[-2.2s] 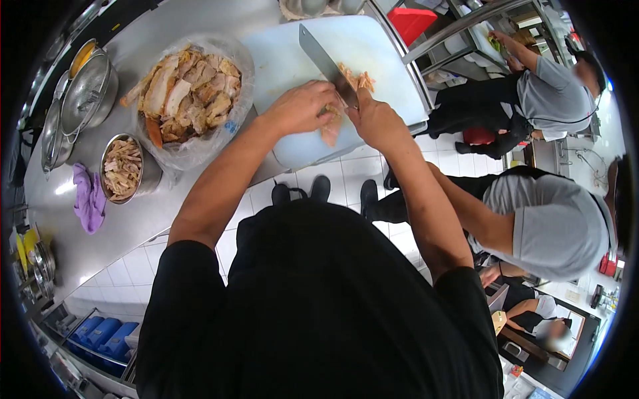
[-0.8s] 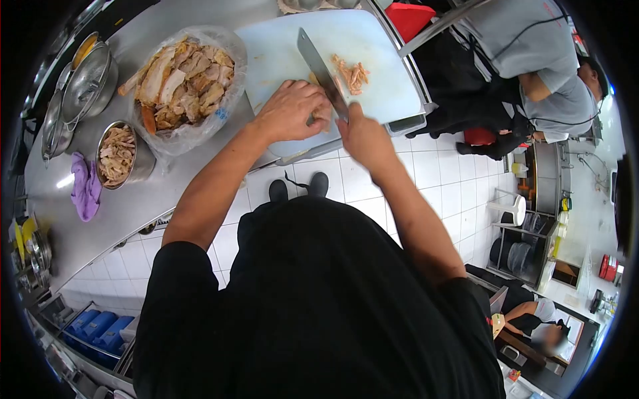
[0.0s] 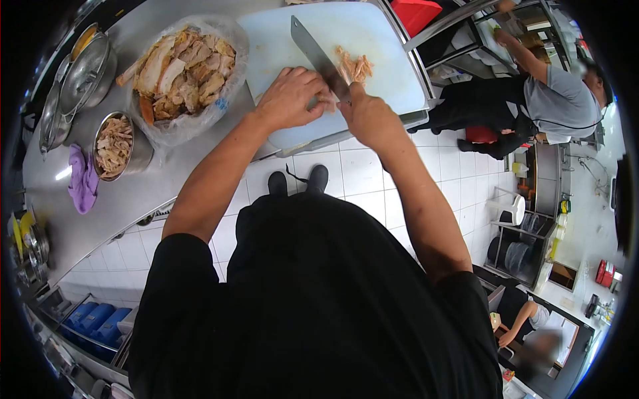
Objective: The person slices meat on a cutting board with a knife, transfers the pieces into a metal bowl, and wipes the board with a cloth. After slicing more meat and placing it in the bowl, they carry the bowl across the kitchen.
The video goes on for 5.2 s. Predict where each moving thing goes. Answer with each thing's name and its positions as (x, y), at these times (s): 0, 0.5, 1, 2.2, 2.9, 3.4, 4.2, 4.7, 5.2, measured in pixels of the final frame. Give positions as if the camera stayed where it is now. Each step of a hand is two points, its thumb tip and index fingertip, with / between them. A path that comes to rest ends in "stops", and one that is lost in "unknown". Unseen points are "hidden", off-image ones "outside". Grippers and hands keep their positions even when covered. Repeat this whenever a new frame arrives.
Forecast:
cleaver with wooden handle: (323, 64) (332, 82) (319, 74) (377, 67) (359, 112) (190, 129) (288, 54) (368, 43) (349, 40)
portion of sliced cooked meat: (327, 102) (327, 98) (330, 86) (341, 72) (352, 66) (262, 78) (115, 141) hidden hidden
left hand: (319, 106)/(323, 94) (316, 104)/(320, 96) (314, 103)/(317, 99) (342, 89)/(315, 51) (362, 75)/(349, 54) (127, 80)/(114, 78) (110, 130)/(104, 126) (134, 129)/(110, 110) (131, 126)/(117, 114)
right hand: (343, 108)/(359, 104) (350, 129)/(364, 122) (336, 116)/(350, 111) (387, 111)/(395, 99) (369, 132)/(374, 105) (205, 143)/(187, 92) (322, 86)/(317, 49) (396, 81)/(393, 52) (388, 76)/(376, 59)

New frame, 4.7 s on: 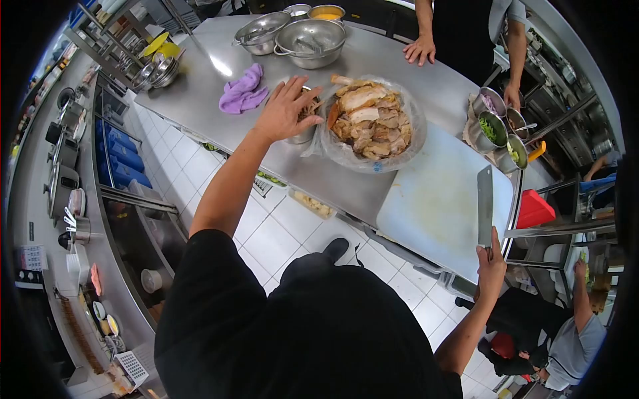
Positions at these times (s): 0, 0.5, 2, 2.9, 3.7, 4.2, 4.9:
cleaver with wooden handle: (485, 211) (477, 199) (484, 210) (482, 209) (476, 202) stops
left hand: (320, 119)/(319, 90) (316, 112)/(314, 94) (294, 116)/(275, 94) (277, 122)/(272, 122) (282, 156)/(261, 139) (255, 309)/(241, 302) (238, 204)/(242, 195)
right hand: (480, 251)/(495, 229) (479, 244)/(482, 227) (478, 248)/(486, 238) (476, 247)/(486, 237) (477, 243)/(485, 231) (480, 242)/(489, 230) (314, 272)/(321, 259)

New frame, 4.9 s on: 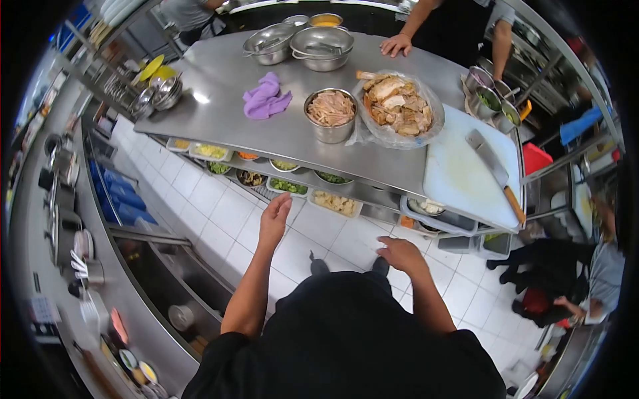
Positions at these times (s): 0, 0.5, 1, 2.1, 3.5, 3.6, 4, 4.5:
left hand: (290, 203)/(289, 195) (279, 109)/(273, 97) (305, 111)/(311, 106) (431, 153)/(420, 139) (357, 174)/(358, 174) (356, 169)/(356, 168) (357, 165)/(358, 165) (358, 164)/(362, 166)
right hand: (379, 252)/(380, 240) (394, 256)/(401, 247) (413, 287)/(422, 285) (504, 200)/(510, 187) stops

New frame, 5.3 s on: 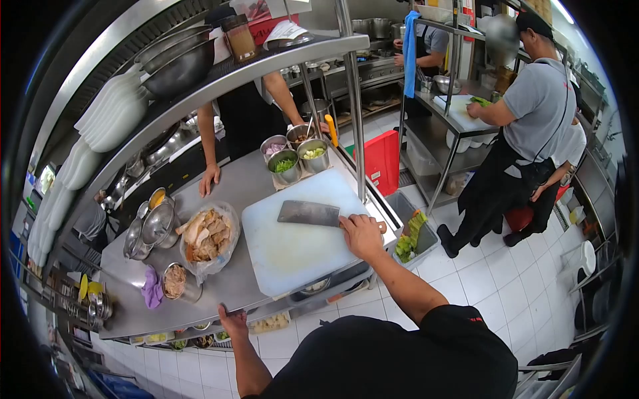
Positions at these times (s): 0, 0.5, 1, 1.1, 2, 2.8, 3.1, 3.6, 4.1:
cleaver with wooden handle: (313, 214) (314, 214) (313, 215) (310, 212) (291, 234) (282, 242) (311, 197) (315, 209) (312, 228)
right hand: (347, 233)/(343, 218) (347, 233)/(342, 218) (342, 230)/(337, 217) (339, 230)/(335, 215) (312, 234)/(307, 214) (300, 230)/(285, 216) (322, 209)/(323, 194) (332, 220)/(331, 202) (331, 238)/(328, 219)

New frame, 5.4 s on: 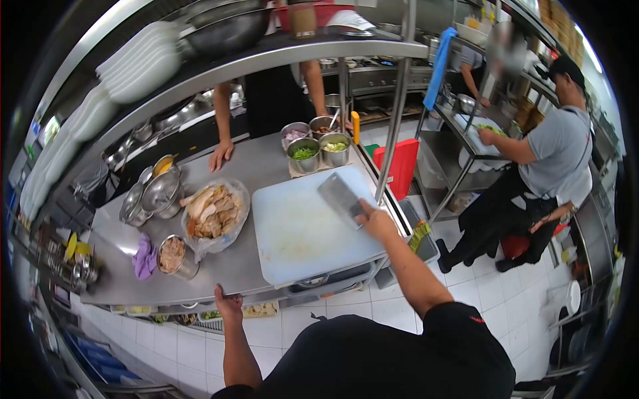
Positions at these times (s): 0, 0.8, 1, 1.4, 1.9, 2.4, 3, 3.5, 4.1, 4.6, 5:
cleaver with wooden handle: (345, 202) (333, 240) (319, 249) (308, 271) (314, 281) (316, 265) (265, 287) (325, 253) (289, 268) (289, 273) (335, 258)
left hand: (215, 286)/(221, 281) (220, 294)/(230, 293) (244, 362)/(248, 366) (241, 366)/(244, 365) (196, 292)/(200, 285) (154, 265)/(160, 255) (150, 298)/(155, 288) (172, 318)/(177, 309) (178, 309)/(183, 301) (185, 314)/(189, 307) (247, 260)/(250, 247)
right hand: (356, 220)/(361, 199) (345, 258)/(356, 239) (328, 268)/(338, 248) (323, 291)/(332, 272) (329, 302)/(336, 283) (332, 287)/(335, 266) (284, 300)/(284, 280) (328, 272)/(338, 254) (302, 285)/(311, 262) (305, 291)/(309, 271) (343, 281)/(356, 261)

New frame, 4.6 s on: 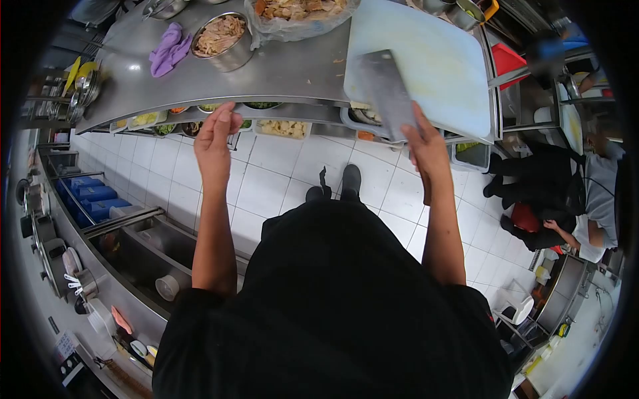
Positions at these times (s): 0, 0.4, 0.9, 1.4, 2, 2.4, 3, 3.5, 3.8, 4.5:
cleaver with wooden handle: (389, 99) (448, 113) (458, 108) (449, 105) (430, 69) (392, 42) (388, 28) (383, 38) stops
plastic-lined dish of roasted meat: (301, 8) (301, 8) (301, 8) (301, 8) (301, 8) (301, 8) outside outside stops
left hand: (224, 114)/(232, 105) (335, 62)/(345, 49) (279, 60)/(273, 48) (333, 87)/(340, 71) (245, 236)/(239, 230) (295, 99)/(287, 79) (295, 24)/(277, 18) (275, 95)/(262, 80) (281, 95)/(262, 80) unknown
right hand: (404, 129)/(413, 108) (450, 142)/(465, 129) (463, 135)/(477, 124) (456, 131)/(469, 119) (454, 97)/(459, 83) (423, 50)/(418, 37) (414, 36)/(412, 20) (409, 42)/(403, 26) stops

